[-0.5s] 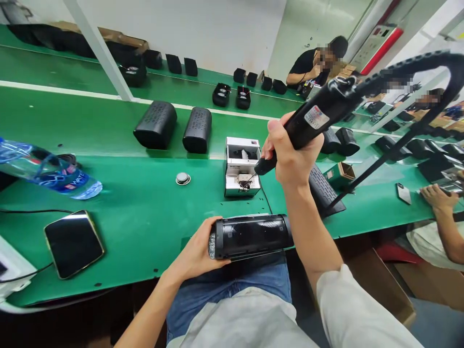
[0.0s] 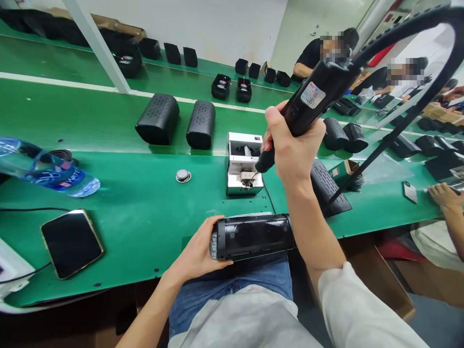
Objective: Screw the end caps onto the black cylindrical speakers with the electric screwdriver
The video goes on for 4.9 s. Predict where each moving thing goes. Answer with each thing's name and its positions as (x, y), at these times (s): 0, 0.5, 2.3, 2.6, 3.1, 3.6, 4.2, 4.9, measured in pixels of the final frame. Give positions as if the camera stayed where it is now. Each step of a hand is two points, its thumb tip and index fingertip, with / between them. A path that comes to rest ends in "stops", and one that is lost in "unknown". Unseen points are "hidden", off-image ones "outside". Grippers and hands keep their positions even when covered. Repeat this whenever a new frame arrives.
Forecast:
black corded electric screwdriver: (308, 104) (302, 105) (267, 174) (269, 178) (327, 116) (306, 107) (365, 136) (335, 162)
black cylindrical speaker: (253, 237) (253, 236) (241, 239) (248, 238) (254, 236) (253, 235) (252, 236) hidden
left hand: (228, 258)/(225, 219) (230, 258)/(226, 218) (222, 250)/(221, 219) (226, 254)/(225, 219) (228, 255)/(225, 219) stops
right hand: (263, 101)/(270, 120) (259, 98)/(265, 126) (217, 195)/(241, 191) (220, 198)/(238, 191) (278, 106)/(285, 128) (264, 100)/(267, 126) (322, 132)/(337, 140) (296, 168)/(305, 171)

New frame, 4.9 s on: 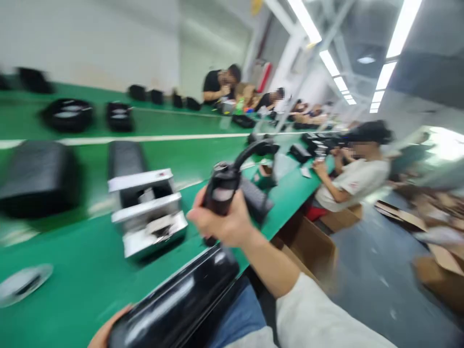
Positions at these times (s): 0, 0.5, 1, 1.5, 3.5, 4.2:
black corded electric screwdriver: (220, 193) (215, 199) (245, 192) (150, 157) (216, 152) (284, 169)
black cylindrical speaker: hidden hidden (184, 298) (192, 294) hidden (183, 303)
right hand: (171, 222)/(196, 212) (173, 235)/(201, 224) (184, 216)/(195, 205) (65, 163)/(126, 180) (161, 173)/(178, 182) (247, 175)/(253, 178)

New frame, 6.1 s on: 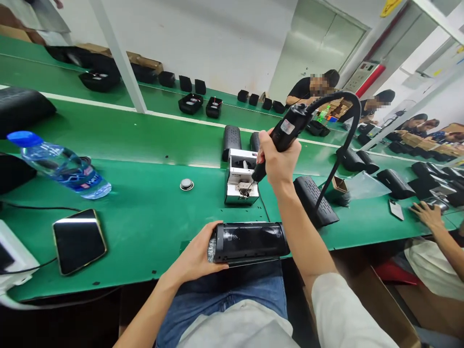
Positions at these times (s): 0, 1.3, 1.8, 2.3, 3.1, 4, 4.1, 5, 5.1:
black corded electric screwdriver: (284, 133) (227, 237) (280, 215) (368, 179) (306, 157) (292, 269) (292, 263) (316, 153) (299, 145)
right hand: (260, 130)/(264, 142) (153, 322)/(198, 254) unknown

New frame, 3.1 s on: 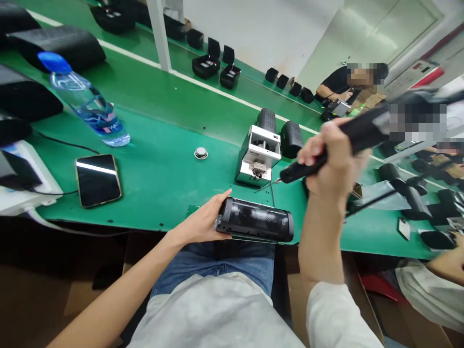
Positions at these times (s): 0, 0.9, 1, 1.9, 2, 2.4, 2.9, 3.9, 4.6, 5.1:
black corded electric screwdriver: (355, 135) (319, 244) (317, 240) (370, 131) (346, 123) (327, 126) (327, 112) (410, 254) (349, 252) (368, 220)
right hand: (325, 121)/(331, 131) (279, 233)/(290, 240) (279, 231)/(291, 239) (341, 115)/(348, 126) (317, 108)/(321, 119) (306, 107)/(308, 124) (306, 94)/(305, 116) (417, 249)/(421, 240) (293, 246)/(297, 233) (323, 227)/(323, 219)

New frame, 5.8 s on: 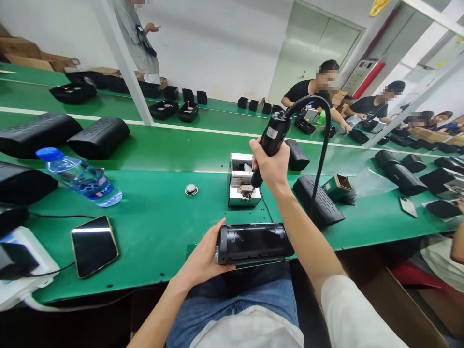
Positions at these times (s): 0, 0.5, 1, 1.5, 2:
black corded electric screwdriver: (271, 140) (276, 139) (282, 139) (276, 132) (294, 142)
right hand: (248, 137)/(257, 148) (252, 133)/(260, 148) (256, 134)/(264, 150) (254, 125)/(261, 143) (271, 135)/(275, 151)

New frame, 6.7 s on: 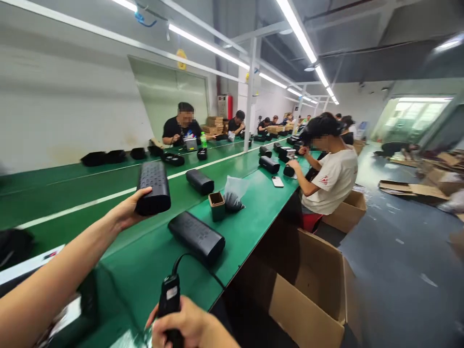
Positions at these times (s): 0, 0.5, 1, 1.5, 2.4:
black corded electric screwdriver: (170, 309) (177, 321) (164, 319) outside outside
black cylindrical speaker: (153, 188) outside outside outside outside
left hand: (158, 187)/(157, 196) outside outside outside outside
right hand: (152, 336)/(150, 324) (151, 330)/(163, 313) (131, 330)/(149, 300) unknown

